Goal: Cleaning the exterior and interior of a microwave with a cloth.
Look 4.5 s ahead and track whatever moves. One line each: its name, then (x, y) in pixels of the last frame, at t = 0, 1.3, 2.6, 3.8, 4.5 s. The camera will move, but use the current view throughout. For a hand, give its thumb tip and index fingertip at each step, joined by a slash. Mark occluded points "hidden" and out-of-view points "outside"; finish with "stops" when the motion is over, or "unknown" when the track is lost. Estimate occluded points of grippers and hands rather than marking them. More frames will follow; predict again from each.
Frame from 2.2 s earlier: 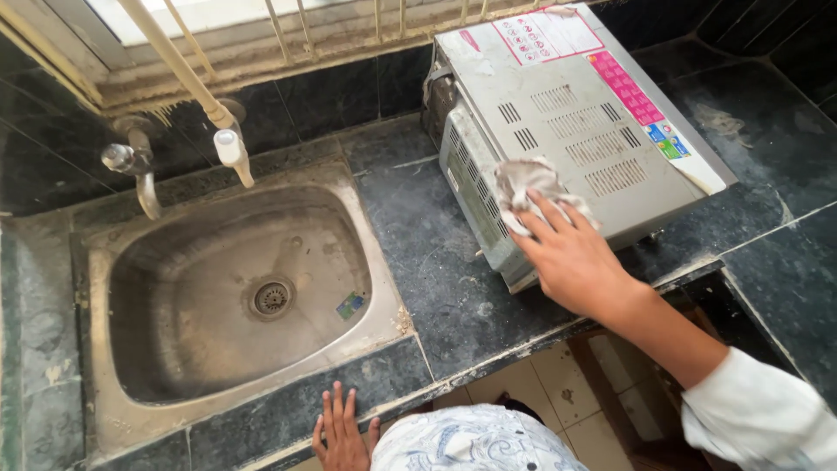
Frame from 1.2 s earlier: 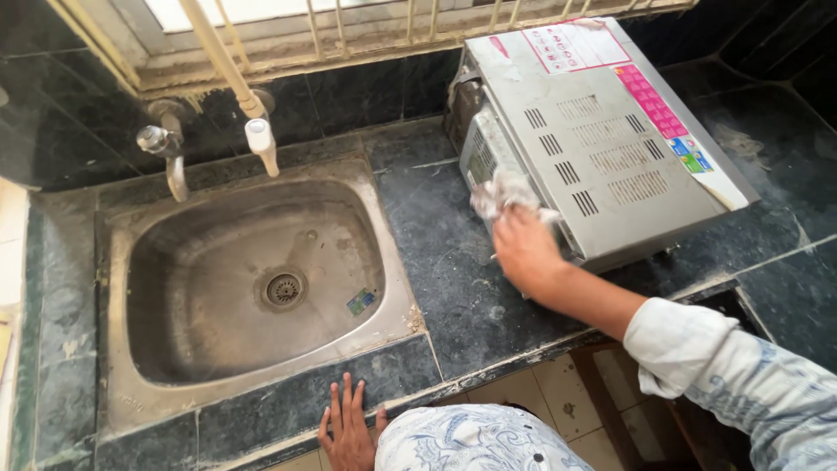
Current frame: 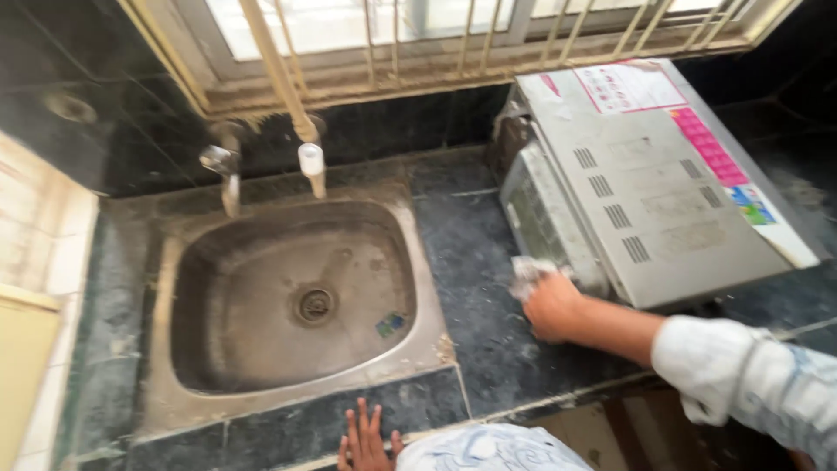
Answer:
dirty white cloth: (534, 276) (525, 167) (580, 267) (693, 270) (804, 236)
right hand: (537, 309)/(544, 296) (534, 227)/(525, 190) (586, 313)/(569, 289) (693, 303)/(702, 273) (760, 243)/(768, 231)

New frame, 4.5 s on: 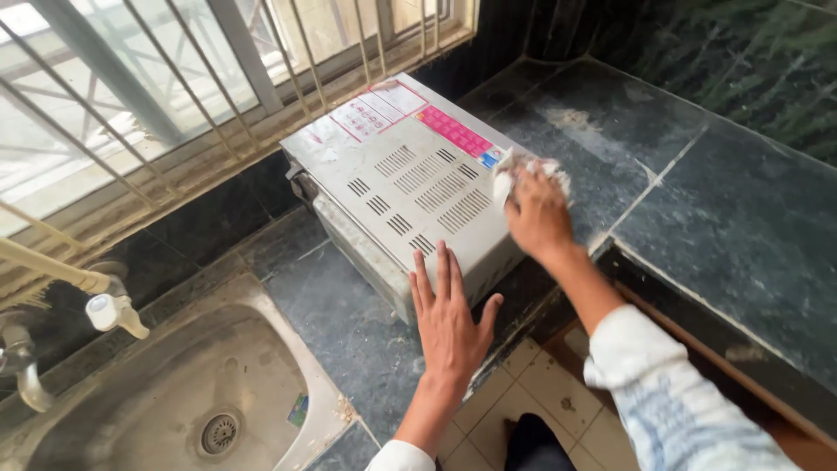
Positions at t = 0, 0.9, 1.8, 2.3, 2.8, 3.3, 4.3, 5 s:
dirty white cloth: (527, 179) (466, 172) (454, 160) (447, 155) (461, 148) (483, 151) (490, 181) (470, 187)
left hand: (495, 296)/(448, 250) (498, 260)/(472, 239) (492, 237)/(479, 227) stops
right hand: (504, 199)/(509, 185) (460, 213)/(444, 175) (460, 205)/(433, 179) (450, 200)/(425, 174) (460, 195)/(435, 160) (486, 203)/(455, 166) (503, 240)/(469, 200) (488, 229)/(451, 195)

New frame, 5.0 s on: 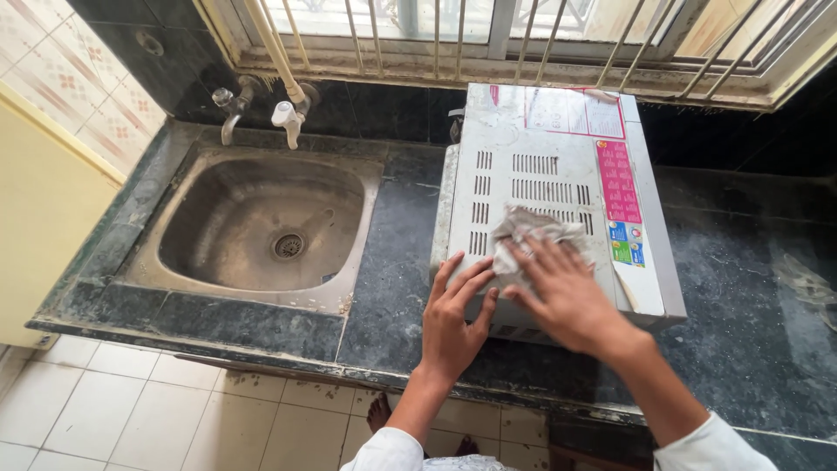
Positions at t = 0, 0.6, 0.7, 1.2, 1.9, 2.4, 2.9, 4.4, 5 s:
dirty white cloth: (534, 239) (511, 199) (509, 190) (490, 186) (445, 180) (574, 172) (575, 216) (571, 276) (576, 331)
left hand: (495, 290)/(494, 270) (489, 291)/(489, 266) (488, 294)/(490, 266) (466, 292)/(473, 273) (421, 300)/(445, 267) (422, 295)/(443, 270) (422, 284)/(436, 269) (418, 275)/(432, 260) (417, 272)/(433, 257)
right hand: (509, 285)/(514, 231) (483, 243)/(484, 201) (477, 230)/(483, 189) (455, 221)/(462, 185) (433, 210)/(430, 178) (536, 176)/(570, 157) (532, 222)/(570, 199) (537, 284)/(576, 277) (550, 324)/(556, 307)

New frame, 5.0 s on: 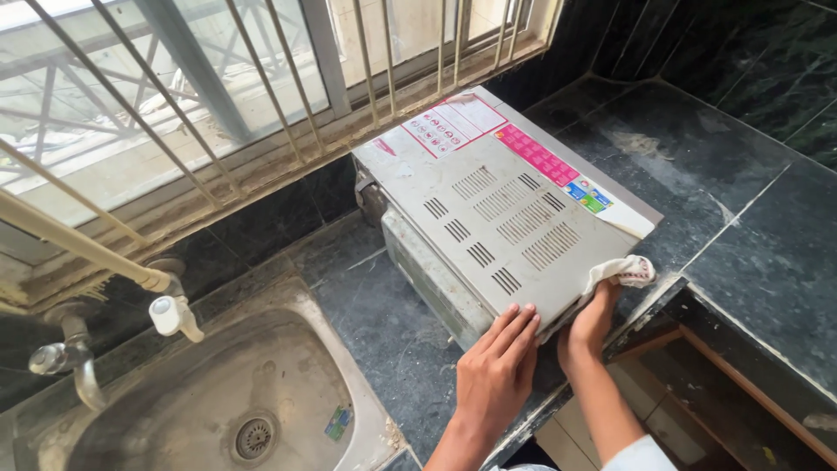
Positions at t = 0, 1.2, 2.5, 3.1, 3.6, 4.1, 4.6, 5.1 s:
dirty white cloth: (617, 275) (398, 166) (434, 214) (438, 241) (437, 231) (518, 141) (498, 120) (543, 170)
left hand: (529, 340)/(536, 316) (528, 342)/(528, 318) (533, 344)/(534, 326) (536, 342)/(533, 332) (540, 341)/(540, 320) (562, 286)/(554, 295) (564, 269)/(543, 250) (554, 273)/(544, 250)
right hand: (600, 285)/(580, 270) (384, 209)/(384, 173) (407, 283)/(413, 228) (423, 311)/(417, 265) (444, 267)/(434, 233) (506, 170)/(510, 138) (494, 151)/(488, 122) (562, 204)/(532, 171)

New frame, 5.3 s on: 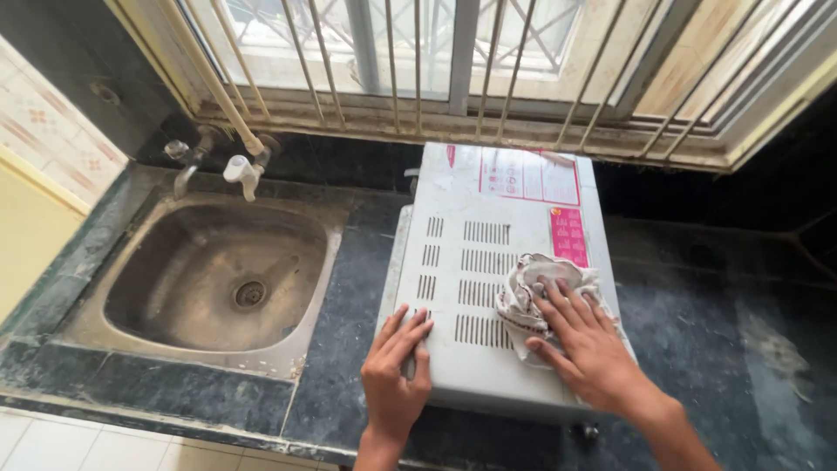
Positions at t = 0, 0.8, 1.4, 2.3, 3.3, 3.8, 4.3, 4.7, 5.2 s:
dirty white cloth: (547, 298) (562, 146) (577, 213) (550, 308) (577, 357) (508, 299) (565, 324) (564, 381) (589, 394)
left hand: (416, 338)/(428, 317) (415, 333)/(430, 314) (415, 333)/(431, 315) (414, 336)/(428, 318) (414, 337)/(429, 318) (416, 338)/(430, 319) (416, 342)/(428, 322) (419, 352)/(420, 318) (417, 358)/(414, 318)
right hand: (533, 333)/(540, 284) (533, 163)/(556, 141) (576, 239)/(587, 209) (541, 341)/(551, 287) (558, 378)/(541, 320) (479, 327)/(475, 279) (524, 345)/(533, 300) (502, 404)/(512, 361) (556, 393)/(611, 394)

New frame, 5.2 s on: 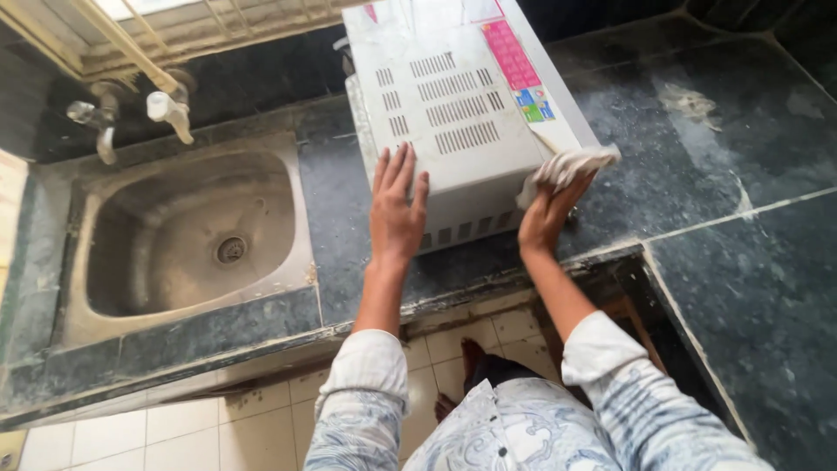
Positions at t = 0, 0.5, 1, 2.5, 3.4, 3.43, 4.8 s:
dirty white cloth: (569, 167) (588, 160) (548, 195) (528, 187) (539, 101) (536, 102) (501, 98)
left hand: (425, 176)/(410, 149) (408, 168)/(401, 136) (345, 162)/(339, 149) (461, 123)/(464, 110) (460, 124)/(465, 116) (460, 124)/(466, 116) (450, 125)/(456, 120)
right hand: (543, 178)/(585, 161) (597, 157)/(616, 139) (558, 190)/(560, 172) (535, 179)/(517, 184) (548, 112)/(519, 113) (546, 114)/(520, 114) (502, 109)/(496, 99)

